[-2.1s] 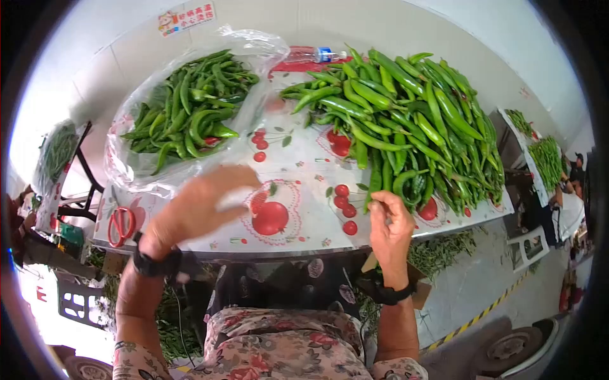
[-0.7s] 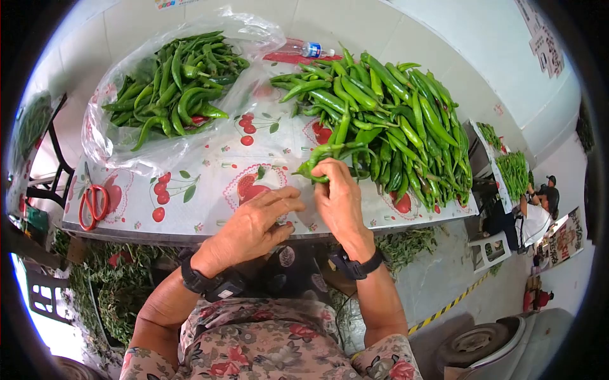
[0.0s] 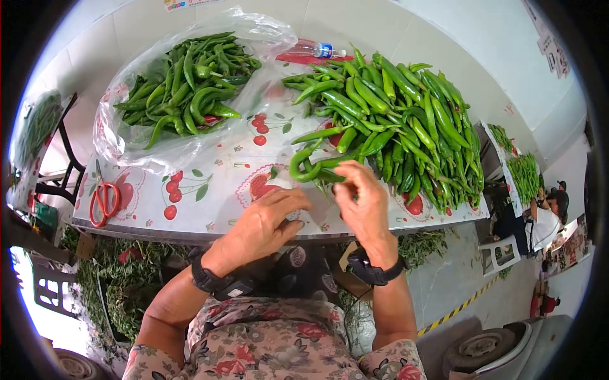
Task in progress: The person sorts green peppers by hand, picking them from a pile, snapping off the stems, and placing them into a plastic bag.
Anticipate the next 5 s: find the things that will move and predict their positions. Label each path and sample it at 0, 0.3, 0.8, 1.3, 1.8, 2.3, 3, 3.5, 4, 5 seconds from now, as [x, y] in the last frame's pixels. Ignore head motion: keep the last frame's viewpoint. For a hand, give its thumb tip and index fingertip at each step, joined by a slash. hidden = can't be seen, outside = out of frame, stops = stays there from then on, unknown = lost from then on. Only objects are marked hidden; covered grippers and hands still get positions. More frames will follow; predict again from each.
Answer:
hook-shaped green pepper: [297, 167] [297, 167] [297, 167] [297, 167] [297, 167] [297, 167] [271, 156] hidden hidden hidden
smooth green pepper: [328, 176] [333, 179] [306, 178] [307, 186] [314, 192] [216, 102] hidden hidden hidden hidden
thin dark green pepper: [316, 179] [316, 179] [316, 179] [274, 176] [312, 179] [230, 92] hidden hidden hidden hidden
slender pointed green pepper: [320, 135] [320, 135] [320, 135] [320, 135] [320, 135] [320, 135] [320, 135] [320, 135] [320, 135] [296, 150]
slightly curved green pepper: [336, 161] [336, 161] [336, 161] [336, 161] [336, 161] [336, 161] [336, 161] [336, 161] [336, 161] [316, 164]
left hand: [298, 224]/[308, 205] [296, 222]/[308, 203] [274, 200]/[281, 167] [247, 187]/[247, 175] [290, 202]/[302, 176] [197, 116]/[201, 84] [264, 165]/[265, 153] [175, 87]/[177, 52] [308, 158]/[317, 136] [284, 170]/[288, 158]
right hand: [339, 187]/[339, 170] [355, 194]/[361, 184] [332, 194]/[338, 183] [336, 196]/[340, 187] [339, 195]/[346, 191] stops

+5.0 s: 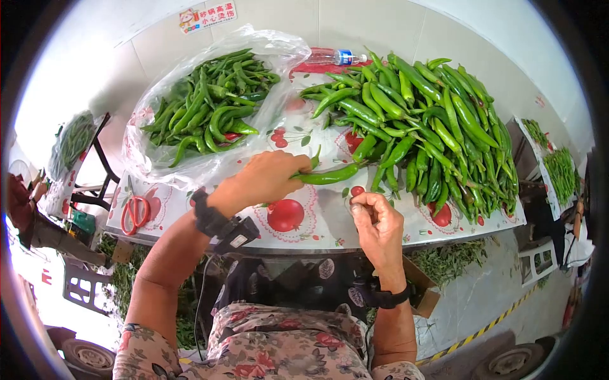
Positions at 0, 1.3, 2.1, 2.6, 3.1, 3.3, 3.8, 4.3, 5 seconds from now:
pair of long green peppers: hidden hidden [376, 156] [341, 158] [311, 191] [312, 191] [300, 191] [288, 178] [263, 149]
pair of curved green peppers: hidden hidden hidden hidden [324, 139] [324, 139] [324, 139] [322, 134] [304, 153]
left hand: [297, 184]/[303, 172] [369, 182]/[387, 155] [355, 167]/[372, 153] [316, 172]/[331, 164] [273, 219]/[277, 200] [288, 209]/[291, 183] [281, 209]/[281, 183] [274, 199]/[270, 177] [256, 179]/[253, 166]
right hand: [355, 208]/[355, 202] [364, 206]/[364, 200] [360, 208]/[362, 199] [361, 207]/[362, 200] [355, 209]/[356, 202] [356, 208]/[355, 201] [360, 135]/[357, 127] [336, 137]/[335, 118] [321, 156]/[311, 139]

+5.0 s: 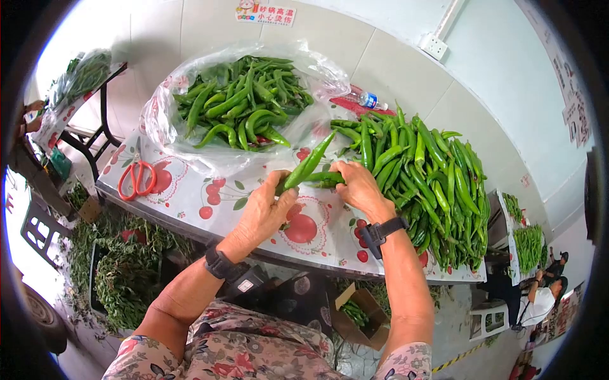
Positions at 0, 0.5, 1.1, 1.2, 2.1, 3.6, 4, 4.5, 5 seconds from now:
pair of long green peppers: [306, 166] [303, 159] [281, 170] [281, 169] [254, 89] hidden hidden hidden hidden
pair of curved green peppers: [325, 179] [324, 172] [295, 184] [295, 187] hidden hidden hidden hidden hidden
left hand: [294, 190]/[290, 176] [290, 188]/[287, 172] [288, 189]/[296, 179] [290, 193]/[300, 179] [255, 114]/[261, 104] [216, 93]/[221, 83] [199, 114]/[198, 111] [194, 149]/[195, 143] [204, 170]/[199, 165]
right hand: [340, 185]/[336, 169] [327, 169]/[336, 149] [290, 218]/[300, 179] [293, 224]/[302, 184] [337, 243]/[337, 230] [338, 243]/[339, 230] stops

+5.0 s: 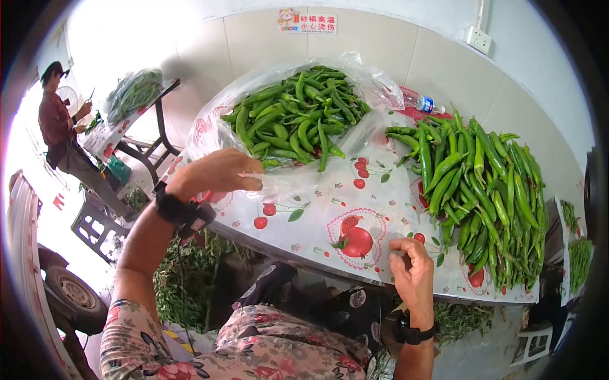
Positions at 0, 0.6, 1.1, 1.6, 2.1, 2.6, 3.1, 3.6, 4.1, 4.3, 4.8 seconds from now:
small bunch of green peppers: hidden hidden hidden hidden [438, 190] [434, 188] [431, 193] [425, 204] [429, 191] [382, 156] [295, 142]
left hand: [257, 182]/[253, 177] [233, 150]/[228, 148] [344, 213]/[356, 195] [382, 259]/[396, 242] [370, 269]/[383, 256] stops
right hand: [394, 258]/[395, 248] [393, 258]/[395, 247] [395, 257]/[395, 246] [391, 259]/[394, 249] [429, 208]/[440, 182] [433, 218]/[428, 196] [427, 209]/[435, 183] [424, 215]/[423, 193] [436, 208]/[434, 184] [388, 166]/[382, 142] [409, 193]/[413, 182]

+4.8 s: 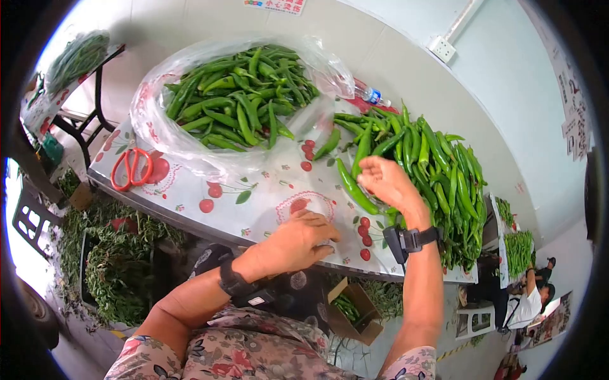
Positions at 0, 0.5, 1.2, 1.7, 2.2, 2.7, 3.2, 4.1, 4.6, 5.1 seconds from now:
long light green pepper: [355, 189] [354, 179] [345, 157] [317, 196] [324, 185] [346, 182] [224, 106] [196, 139] stops
long dark green pepper: [363, 150] [363, 150] [365, 142] [329, 177] [316, 202] [336, 194] [244, 119] [237, 153] stops
short light green pepper: [328, 143] [328, 143] [328, 143] [328, 143] [328, 143] [328, 143] [328, 143] [333, 147] [311, 177] [324, 193]
left hand: [326, 251]/[335, 239] [325, 250]/[335, 238] [327, 251]/[337, 238] [329, 227]/[324, 188] [311, 204]/[313, 194] [312, 206]/[313, 186] [322, 229]/[328, 220] [321, 229]/[329, 223] [318, 208]/[306, 170] [310, 216]/[314, 186]
right hand: [359, 178]/[362, 168] [365, 202]/[367, 191] [359, 176]/[361, 162] [340, 223]/[337, 202] [342, 208]/[347, 189] [359, 214]/[354, 199] [304, 99]/[303, 86] [340, 173]/[345, 167] [321, 220]/[319, 209] [399, 194]/[403, 183]

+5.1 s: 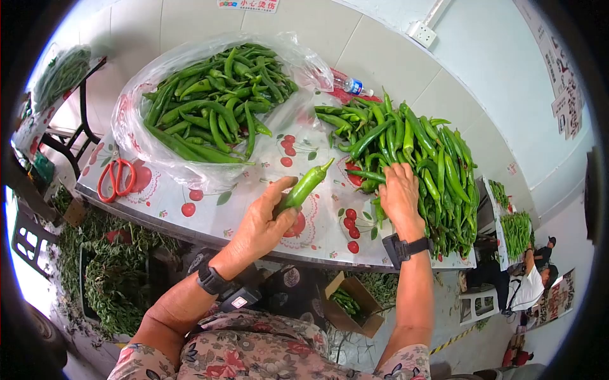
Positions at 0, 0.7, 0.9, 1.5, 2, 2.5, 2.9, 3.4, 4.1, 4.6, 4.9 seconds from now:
short light green pepper: [304, 187] [309, 193] [309, 193] [304, 182] [287, 171] [279, 168] [283, 169] [281, 163] hidden hidden hidden
thin dark green pepper: [369, 176] [377, 194] [383, 193] [321, 205] [268, 204] [273, 209] [276, 210] [254, 193] hidden hidden hidden
wavy green pepper: hidden hidden hidden [336, 178] [312, 175] [298, 177] [302, 178] [297, 173] hidden hidden hidden
slim light green pepper: hidden hidden hidden [385, 198] [385, 198] [384, 192] [376, 192] [266, 168] [194, 102] stops
left hand: [290, 212]/[293, 181] [294, 217]/[299, 189] [292, 217]/[298, 188] [300, 211]/[289, 172] [289, 199]/[278, 168] [284, 195]/[274, 165] [289, 197]/[277, 168] [285, 194]/[278, 168] [185, 59]/[174, 45] [246, 172]/[256, 164] [270, 217]/[281, 210]
right hand: [384, 183]/[387, 171] [377, 202]/[383, 187] [381, 201]/[388, 190] [319, 218]/[324, 203] [287, 235]/[301, 185] [380, 221]/[384, 206] [380, 223]/[388, 208] [285, 224]/[289, 204] [332, 235]/[334, 226] stops

